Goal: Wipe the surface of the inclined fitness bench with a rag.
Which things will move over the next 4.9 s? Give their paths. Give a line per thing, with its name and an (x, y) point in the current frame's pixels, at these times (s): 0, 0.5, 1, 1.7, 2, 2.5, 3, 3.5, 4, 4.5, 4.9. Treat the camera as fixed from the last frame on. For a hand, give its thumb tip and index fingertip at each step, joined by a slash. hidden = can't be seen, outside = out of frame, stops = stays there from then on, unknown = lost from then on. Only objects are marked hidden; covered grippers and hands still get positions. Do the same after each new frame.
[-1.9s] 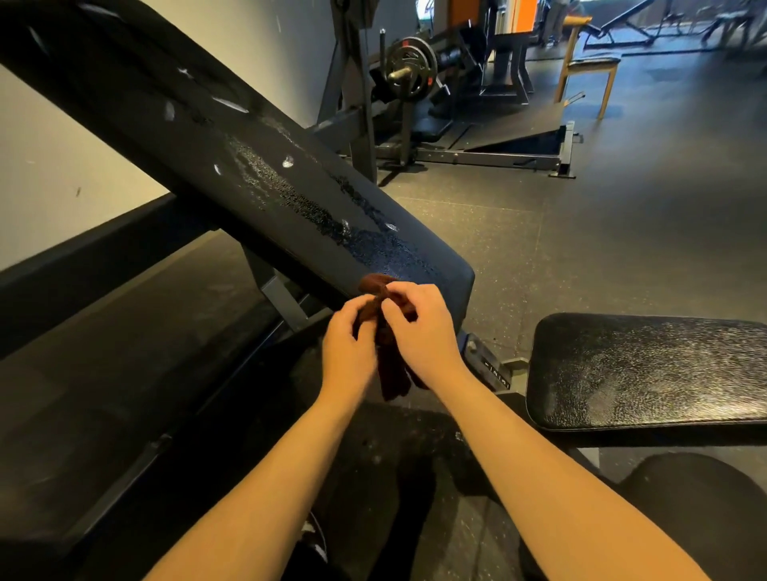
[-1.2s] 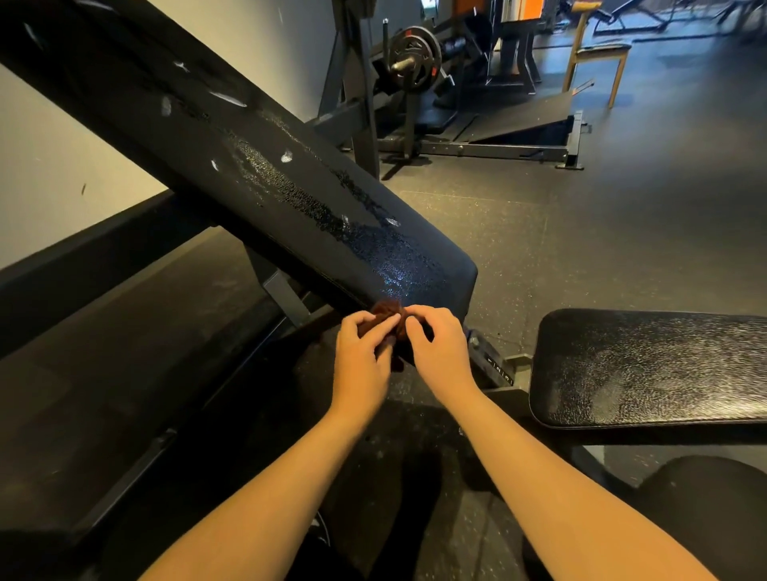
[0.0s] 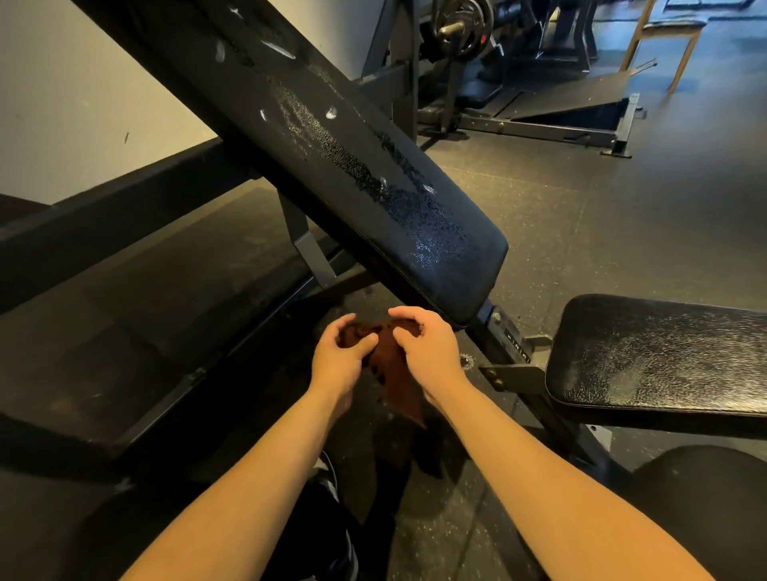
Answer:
dark reddish-brown rag: (389, 359) (388, 374) (388, 353) (381, 360) (384, 365) (372, 353) (374, 336) (380, 287) (407, 252) (421, 251) (401, 241)
left hand: (373, 334)/(353, 310) (380, 359)/(364, 327) (379, 356)/(376, 327) (351, 331)/(360, 328) (350, 337)/(373, 333) (364, 324)/(360, 298) (348, 315)/(360, 297) (371, 293)/(364, 264) (413, 269)/(413, 252) (423, 267)/(416, 249) (396, 238)/(385, 222)
right hand: (400, 328)/(391, 306) (396, 337)/(380, 320) (414, 328)/(398, 315) (406, 326)/(400, 324) (407, 324)/(402, 319) (394, 328)/(381, 316) (391, 324)/(393, 304) (416, 301)/(401, 287) (434, 251)/(421, 242) (447, 253)/(438, 242) (436, 261)/(426, 250)

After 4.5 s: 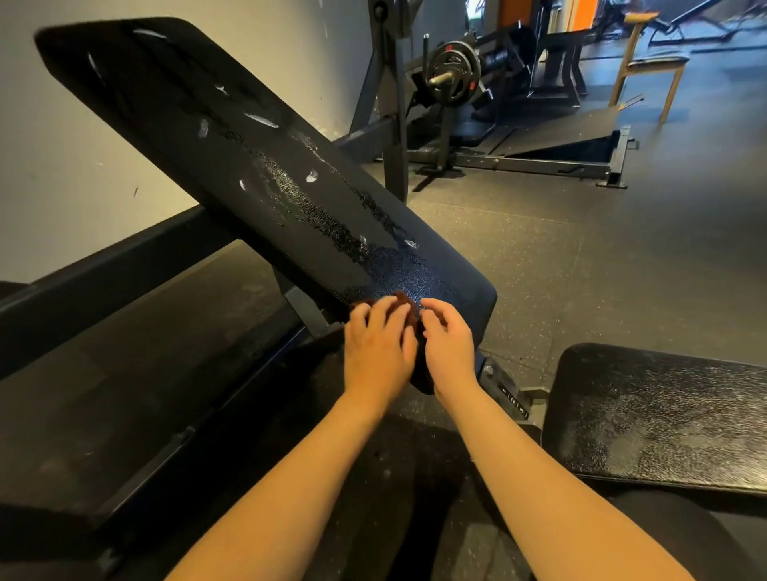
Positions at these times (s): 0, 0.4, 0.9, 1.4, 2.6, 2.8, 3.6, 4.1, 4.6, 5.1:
dark reddish-brown rag: (401, 311) (381, 302) (356, 286) (410, 315) (399, 292) (397, 292) (458, 288) (475, 281) (477, 275) (466, 272)
left hand: (403, 328)/(396, 309) (374, 299)/(364, 282) (350, 298)/(345, 277) (413, 331)/(406, 297) (367, 299)/(370, 281) (368, 300)/(370, 284) (429, 280)/(422, 266) (452, 277)/(446, 266) (451, 276)/(443, 261) (426, 270)/(418, 263)
right hand: (428, 313)/(418, 302) (416, 322)/(406, 310) (404, 314)/(397, 298) (425, 326)/(416, 308) (410, 293)/(406, 274) (405, 287)/(401, 269) (465, 292)/(462, 276) (485, 287)/(479, 272) (484, 282)/(478, 267) (472, 281)/(470, 266)

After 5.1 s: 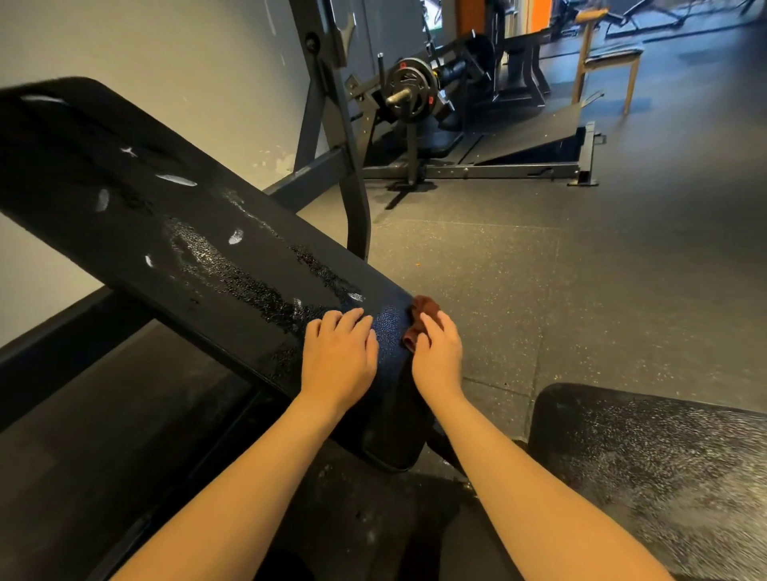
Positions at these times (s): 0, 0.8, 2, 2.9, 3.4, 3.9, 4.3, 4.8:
dark reddish-brown rag: (419, 321) (366, 309) (363, 299) (360, 317) (354, 329) (355, 329) (342, 319) (363, 291)
left hand: (369, 332)/(363, 320) (350, 322)/(344, 307) (336, 337)/(327, 315) (336, 337)/(327, 316) (334, 335)/(327, 315) (332, 333)/(326, 316) (329, 332)/(326, 315) (326, 315)/(320, 293)
right hand: (426, 332)/(425, 314) (372, 332)/(364, 312) (361, 313)/(361, 289) (358, 324)/(356, 299) (359, 338)/(351, 316) (347, 332)/(337, 315) (339, 327)/(332, 308) (358, 289)/(356, 270)

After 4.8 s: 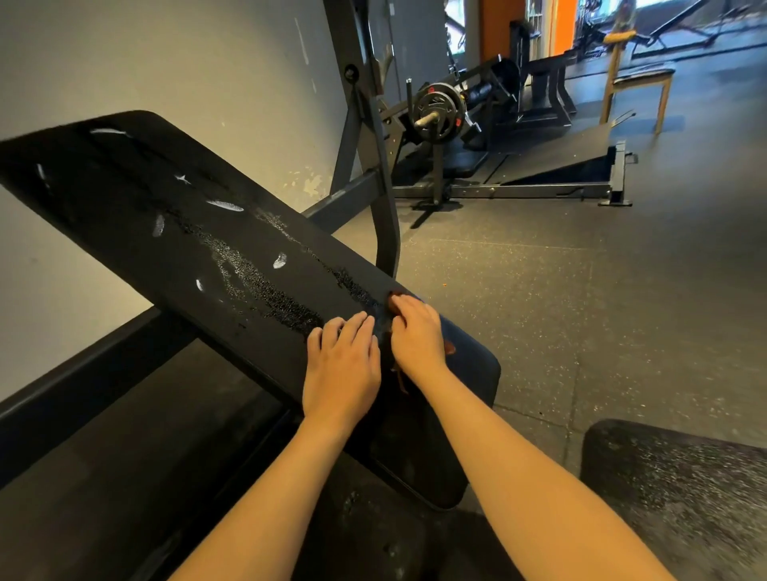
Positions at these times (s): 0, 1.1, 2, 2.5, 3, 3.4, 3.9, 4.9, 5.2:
dark reddish-brown rag: (403, 316) (400, 332) (344, 380) (298, 443) (279, 387) (324, 430) (359, 444) (395, 467) (426, 485)
left hand: (368, 341)/(361, 318) (359, 359)/(355, 336) (315, 420)/(312, 386) (289, 410)/(282, 379) (295, 392)/(290, 368) (322, 429)/(319, 399) (367, 457)/(360, 422) (386, 461)/(371, 426) (424, 495)/(414, 453)
right hand: (398, 315)/(395, 295) (399, 333)/(397, 313) (343, 392)/(338, 360) (301, 414)/(289, 390) (334, 417)/(328, 393) (353, 427)/(347, 407) (380, 444)/(370, 427) (458, 477)/(445, 467) (462, 479)/(449, 461)

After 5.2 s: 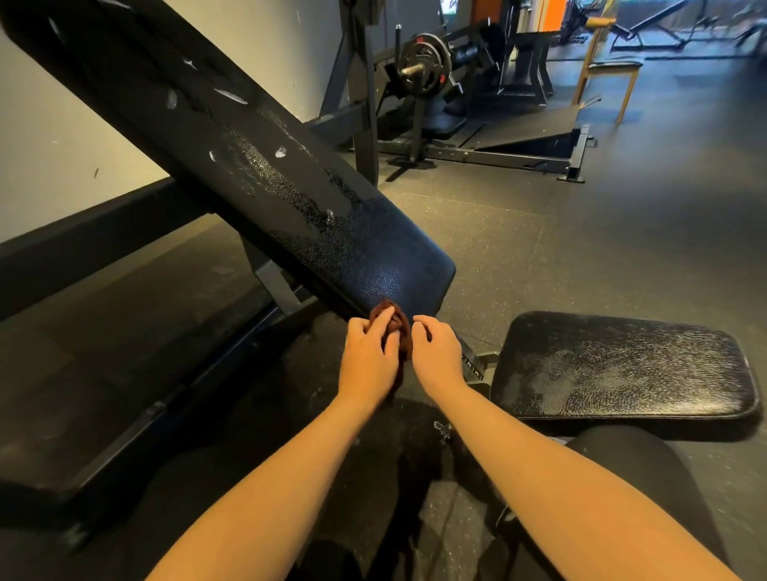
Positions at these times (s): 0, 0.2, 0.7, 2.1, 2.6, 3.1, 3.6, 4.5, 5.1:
dark reddish-brown rag: (393, 325) (397, 344) (355, 265) (339, 220) (330, 224) (331, 226) (340, 234) (360, 199) (380, 193)
left hand: (392, 329)/(386, 305) (399, 336)/(396, 311) (341, 265)/(343, 246) (298, 227)/(300, 212) (298, 226)/(301, 213) (297, 226)/(300, 213) (297, 225)/(301, 212) (327, 199)/(326, 183) (344, 193)/(343, 179)
right hand: (420, 321)/(411, 315) (416, 327)/(406, 322) (358, 262)/(360, 241) (345, 209)/(347, 198) (337, 205)/(339, 199) (339, 207)/(338, 194) (351, 211)/(347, 202) (368, 197)/(364, 181) (380, 200)/(379, 185)

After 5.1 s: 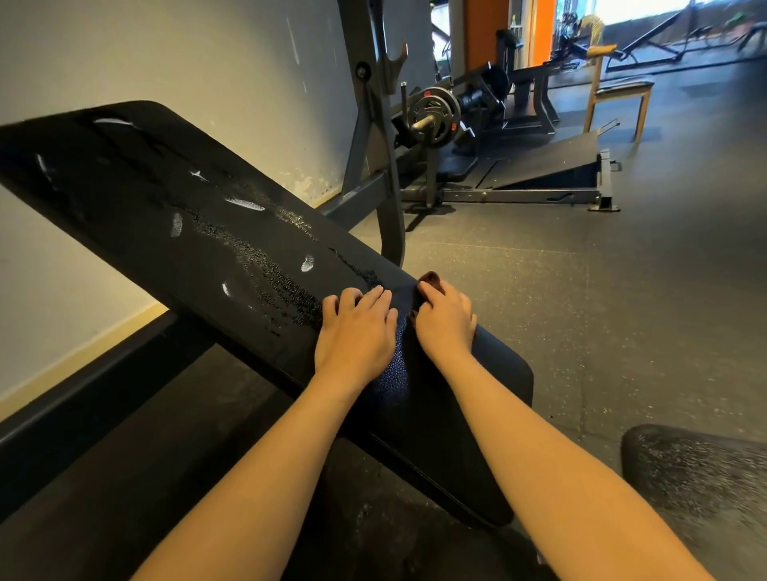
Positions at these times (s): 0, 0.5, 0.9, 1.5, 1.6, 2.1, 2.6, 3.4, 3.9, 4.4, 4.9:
dark reddish-brown rag: (429, 291) (442, 303) (431, 300) (371, 283) (364, 286) (330, 343) (296, 362) (302, 366) (340, 388) (326, 394) (397, 454)
left hand: (390, 308)/(385, 285) (387, 310)/(383, 289) (386, 310)/(381, 289) (352, 304)/(343, 285) (351, 305)/(343, 289) (313, 368)/(314, 339) (293, 405)/(291, 370) (319, 393)/(316, 365) (354, 423)/(355, 395) (332, 407)/(333, 381) (387, 459)/(382, 425)
right hand: (430, 301)/(425, 281) (448, 306)/(447, 292) (433, 306)/(431, 288) (370, 293)/(362, 276) (369, 297)/(360, 279) (331, 369)/(317, 346) (307, 380)/(292, 353) (351, 373)/(344, 354) (371, 378)/(356, 365) (379, 396)/(369, 377) (437, 456)/(424, 438)

